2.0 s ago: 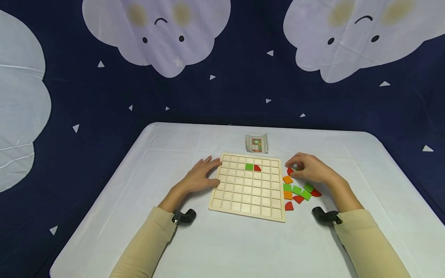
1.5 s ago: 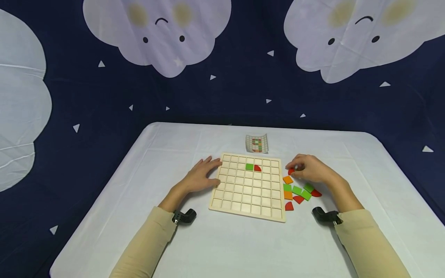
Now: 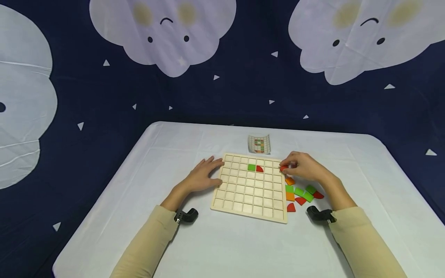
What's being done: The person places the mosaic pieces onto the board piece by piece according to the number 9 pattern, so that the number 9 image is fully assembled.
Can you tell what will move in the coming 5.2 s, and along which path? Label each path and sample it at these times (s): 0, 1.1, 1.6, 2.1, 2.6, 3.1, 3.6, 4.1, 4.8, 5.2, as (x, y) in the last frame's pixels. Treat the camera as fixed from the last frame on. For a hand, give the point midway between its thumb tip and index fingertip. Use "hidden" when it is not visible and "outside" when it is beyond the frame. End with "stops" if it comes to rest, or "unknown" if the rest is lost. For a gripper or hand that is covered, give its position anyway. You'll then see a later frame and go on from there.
red quarter-circle tile: (284, 168) (274, 167) (271, 165) (268, 165) (264, 164) (260, 164) (257, 162) (253, 163) (249, 163) (245, 164)
right hand: (282, 170) (273, 168) (269, 167) (266, 166) (262, 165) (258, 165) (254, 164) (250, 164) (246, 165) (243, 166)

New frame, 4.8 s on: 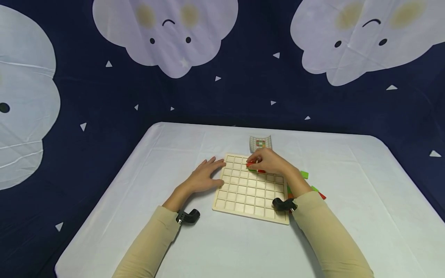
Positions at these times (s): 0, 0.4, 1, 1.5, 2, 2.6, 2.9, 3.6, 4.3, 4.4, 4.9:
right hand: (248, 166) (245, 167) (244, 169) (244, 169) (244, 169) (254, 165) (259, 165) (267, 167) (274, 168) (275, 168) (281, 169)

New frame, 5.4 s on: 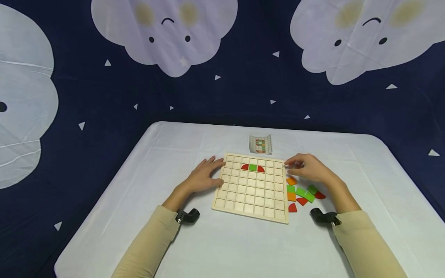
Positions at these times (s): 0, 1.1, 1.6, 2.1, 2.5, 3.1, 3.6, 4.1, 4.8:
green square tile: (303, 174) (303, 174) (303, 174) (303, 173) (300, 173) (294, 172) (288, 171) (283, 170) (275, 169)
right hand: (287, 169) (302, 172) (304, 175) (303, 175) (301, 174) (295, 173) (288, 171) (283, 171) (275, 170)

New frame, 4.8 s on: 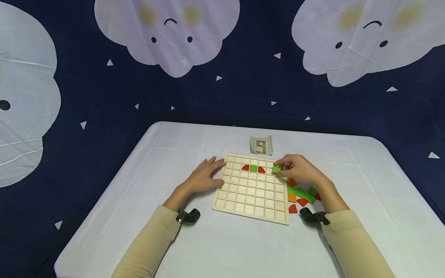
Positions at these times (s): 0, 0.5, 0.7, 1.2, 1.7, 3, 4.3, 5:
green square tile: (276, 170) (271, 169) (269, 169) (264, 169) (257, 168) (245, 172) stops
right hand: (276, 171) (271, 170) (269, 170) (264, 169) (258, 168) (245, 172) (244, 174) (252, 175)

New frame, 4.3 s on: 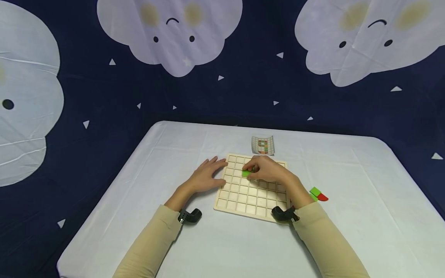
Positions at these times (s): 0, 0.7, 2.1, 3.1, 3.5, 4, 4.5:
right hand: (245, 174) (253, 175) (278, 176) (301, 181) (310, 187) (322, 195) (320, 191)

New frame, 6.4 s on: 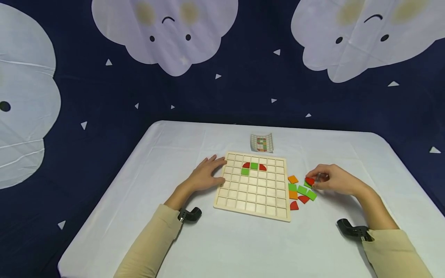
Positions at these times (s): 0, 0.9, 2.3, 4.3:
red quarter-circle tile: (310, 181) (295, 177) (275, 172) (253, 173)
right hand: (311, 183) (295, 180) (275, 174) (252, 174)

